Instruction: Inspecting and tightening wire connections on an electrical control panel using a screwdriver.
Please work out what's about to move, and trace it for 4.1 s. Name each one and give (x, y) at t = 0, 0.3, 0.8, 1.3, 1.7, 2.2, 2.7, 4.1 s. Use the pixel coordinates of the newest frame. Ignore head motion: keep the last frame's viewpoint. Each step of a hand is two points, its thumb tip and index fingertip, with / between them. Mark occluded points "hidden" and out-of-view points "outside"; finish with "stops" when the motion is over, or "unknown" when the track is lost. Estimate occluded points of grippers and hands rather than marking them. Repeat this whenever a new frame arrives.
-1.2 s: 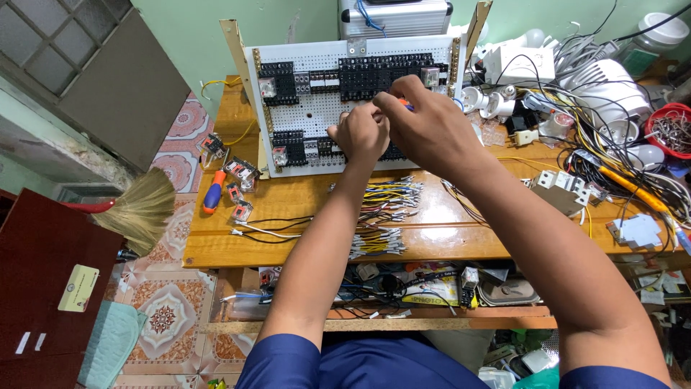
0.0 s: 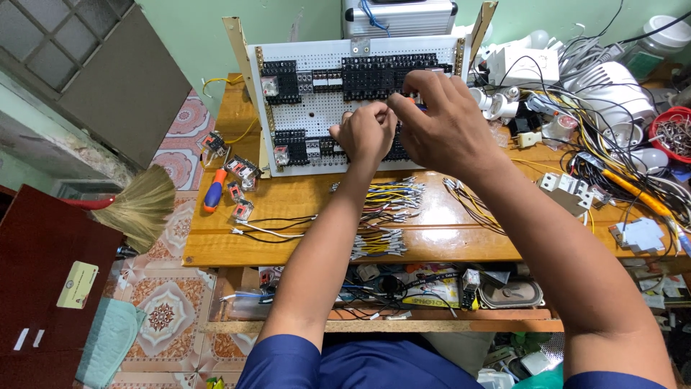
orange and blue screwdriver: (420, 106) (423, 101) (436, 101) (439, 103) (439, 103) (428, 97) (436, 100) (417, 101)
right hand: (398, 112)/(401, 102) (416, 104)/(415, 95) (435, 100)/(434, 94) (437, 101)/(437, 97) (438, 102)/(437, 97) (423, 97)/(429, 97) (413, 108)/(418, 101) (402, 110)/(416, 82)

